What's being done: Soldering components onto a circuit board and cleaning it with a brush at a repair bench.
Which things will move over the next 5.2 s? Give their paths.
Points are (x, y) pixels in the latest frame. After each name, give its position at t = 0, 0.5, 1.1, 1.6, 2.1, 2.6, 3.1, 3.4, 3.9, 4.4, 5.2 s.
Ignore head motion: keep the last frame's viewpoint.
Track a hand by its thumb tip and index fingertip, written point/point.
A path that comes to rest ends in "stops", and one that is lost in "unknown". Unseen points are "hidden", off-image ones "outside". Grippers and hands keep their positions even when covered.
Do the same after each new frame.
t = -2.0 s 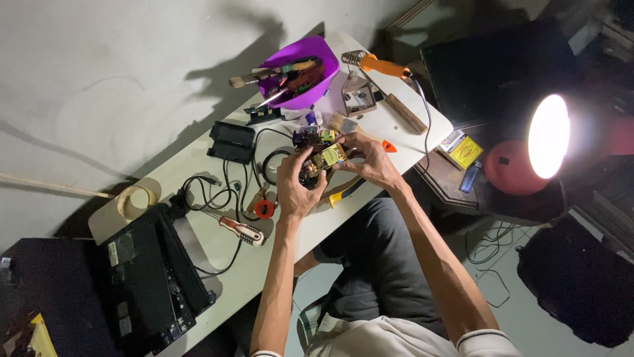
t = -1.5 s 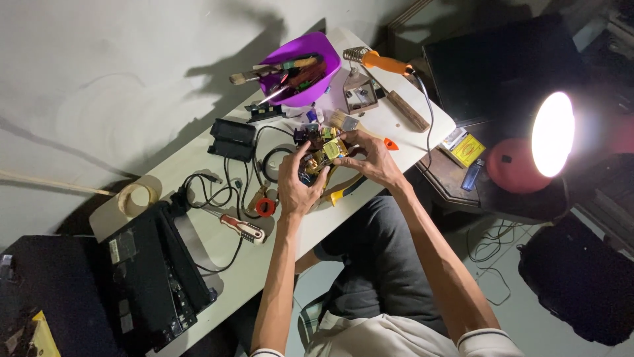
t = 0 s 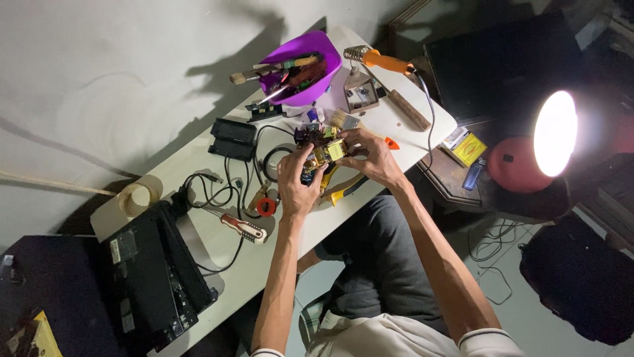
green circuit board with yellow transformer: (326, 156) (324, 156) (322, 161) (320, 161) (322, 159) (332, 161) (354, 168) (359, 170) (368, 167) (373, 162) (363, 170)
yellow and black pliers: (335, 187) (335, 187) (335, 187) (335, 187) (335, 187) (337, 187) (354, 185) (364, 180) (366, 176) (360, 178) (360, 178)
left hand: (327, 164)/(313, 144) (327, 165)/(310, 141) (311, 162)/(316, 157) (304, 158)/(314, 158) (300, 154)/(312, 160) (315, 156)/(325, 159) (347, 170)/(347, 165) (352, 171)/(349, 175) (362, 168)/(362, 164) (367, 165)/(367, 159) (356, 181)/(350, 165)
right hand: (337, 162)/(340, 135) (337, 159)/(341, 141) (342, 148)/(346, 150) (343, 147)/(346, 155) (346, 146)/(348, 154) (359, 193)/(360, 180) (378, 186)/(377, 177) (391, 183)/(389, 173) (391, 183)/(395, 166) (392, 182)/(397, 166) (386, 219)/(399, 195)

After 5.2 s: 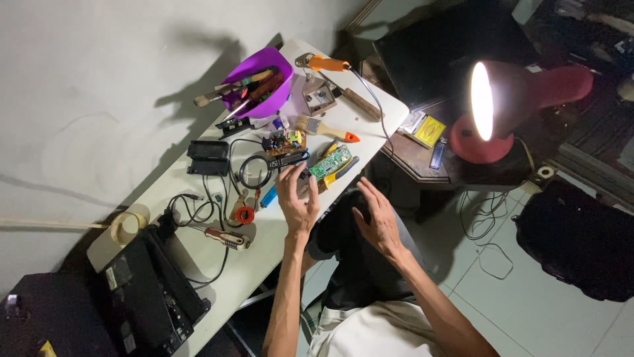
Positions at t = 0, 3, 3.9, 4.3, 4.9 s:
left hand: (314, 176)/(305, 162) (245, 203)/(244, 205) (197, 172)/(215, 163) (152, 201)/(197, 219) (241, 220)/(233, 202)
right hand: (354, 209)/(358, 183) (371, 301)/(374, 298) (332, 267)/(329, 260) (334, 257)/(328, 251) (333, 259)/(327, 252)

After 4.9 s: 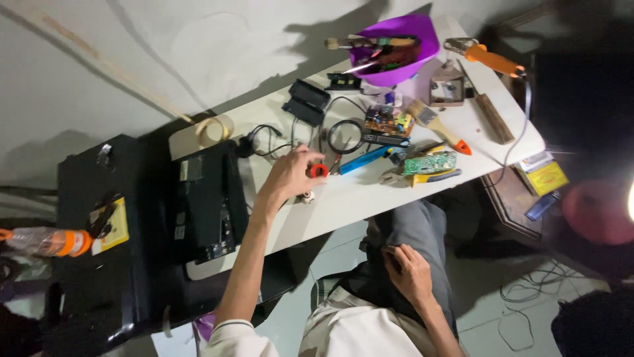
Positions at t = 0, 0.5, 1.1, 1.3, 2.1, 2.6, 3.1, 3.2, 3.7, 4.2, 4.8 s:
red spool of solder wire: (318, 172) (326, 168) (413, 237) (412, 236) (407, 236) (413, 243) (416, 245) (420, 243) (425, 235) (427, 232) (424, 229)
left hand: (322, 181)/(321, 159) (323, 181)/(325, 160) (404, 253)/(417, 228) (401, 248)/(413, 219) (413, 241)/(415, 213) (410, 249)/(412, 235) (408, 231)/(421, 217) (406, 231)/(416, 219) (420, 234)/(413, 220) (418, 238)/(428, 226) (424, 236)/(424, 224)
right hand: (388, 258)/(387, 249) (389, 265)/(389, 257) (417, 224)/(416, 218) (419, 228)/(417, 226) (421, 223)/(423, 225) (432, 240)/(439, 240) (426, 251)/(435, 227) (416, 256)/(424, 234) (411, 247)/(421, 229) (426, 233)/(427, 235) (422, 229)/(423, 228)

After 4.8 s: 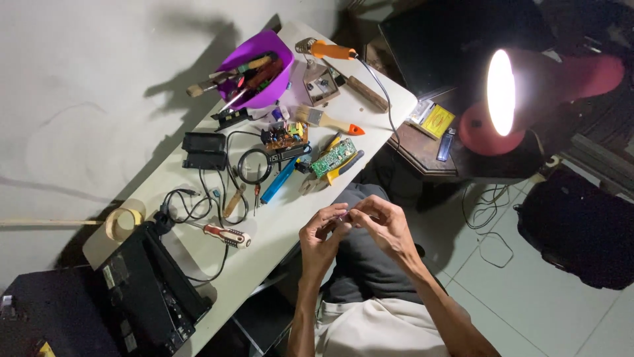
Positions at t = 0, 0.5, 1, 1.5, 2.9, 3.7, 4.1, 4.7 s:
red spool of solder wire: (343, 218) (337, 212) (311, 221) (291, 215) (307, 186) hidden hidden hidden
orange-handled soldering iron: (326, 50) (326, 50) (326, 50) (333, 56) (401, 201) (410, 194) stops
left hand: (351, 221)/(348, 210) (340, 218)/(334, 216) (324, 222)/(326, 213) (298, 213)/(300, 206) (320, 174)/(320, 172) (338, 228)/(339, 221) (320, 228)/(321, 227) (350, 239)/(363, 239)
right hand: (351, 214)/(352, 213) (350, 212)/(346, 212) (362, 182)/(356, 182) (337, 77)/(357, 47) (399, 206)/(399, 194) (409, 202)/(412, 185) (414, 201)/(416, 185) (412, 201)/(411, 186)

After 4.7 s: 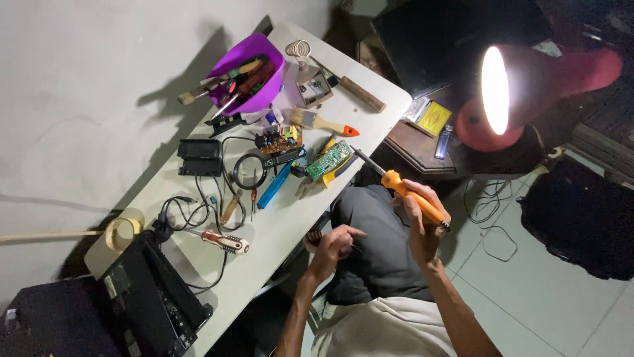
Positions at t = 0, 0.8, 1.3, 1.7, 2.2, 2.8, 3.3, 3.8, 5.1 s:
red spool of solder wire: hidden (336, 227) (338, 222) (311, 203) (291, 180) (290, 180) (294, 182) (295, 183) (293, 178)
orange-handled soldering iron: (403, 189) (381, 200) (383, 194) (387, 183) (396, 187) (395, 190) (396, 185) stops
left hand: (349, 235)/(361, 234) (351, 212)/(359, 217) (355, 207)/(357, 210) (324, 185)/(326, 183) (300, 168)/(298, 167) (300, 165)/(299, 165) (308, 167)/(303, 165) (309, 173)/(306, 166) (307, 169)/(307, 171)
right hand: (408, 196)/(406, 180) (369, 212)/(374, 197) (365, 203)/(372, 196) (370, 190)/(376, 181) (395, 193)/(395, 173) (397, 192)/(397, 177) (392, 192)/(396, 173) (394, 192)/(398, 175) (397, 190)/(402, 173)

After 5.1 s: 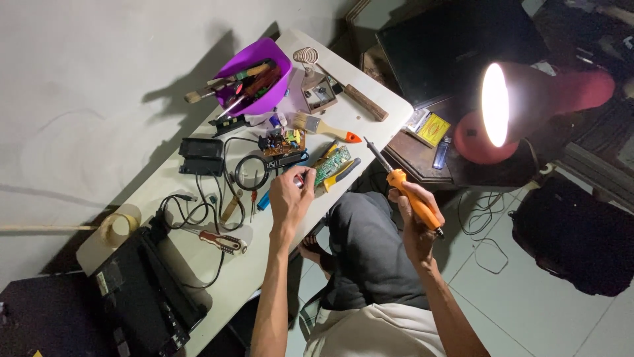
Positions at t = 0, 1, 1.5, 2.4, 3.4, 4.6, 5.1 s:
red spool of solder wire: (299, 180) (305, 165) (313, 159) stops
orange-handled soldering iron: (406, 189) (391, 202) (390, 205) stops
left hand: (313, 172)/(312, 174) (317, 162)/(313, 157) (326, 159)/(323, 159) (330, 159)/(326, 161) stops
right hand: (401, 195)/(407, 178) (389, 206)/(386, 196) (386, 210)/(382, 198) (381, 209)/(377, 196) stops

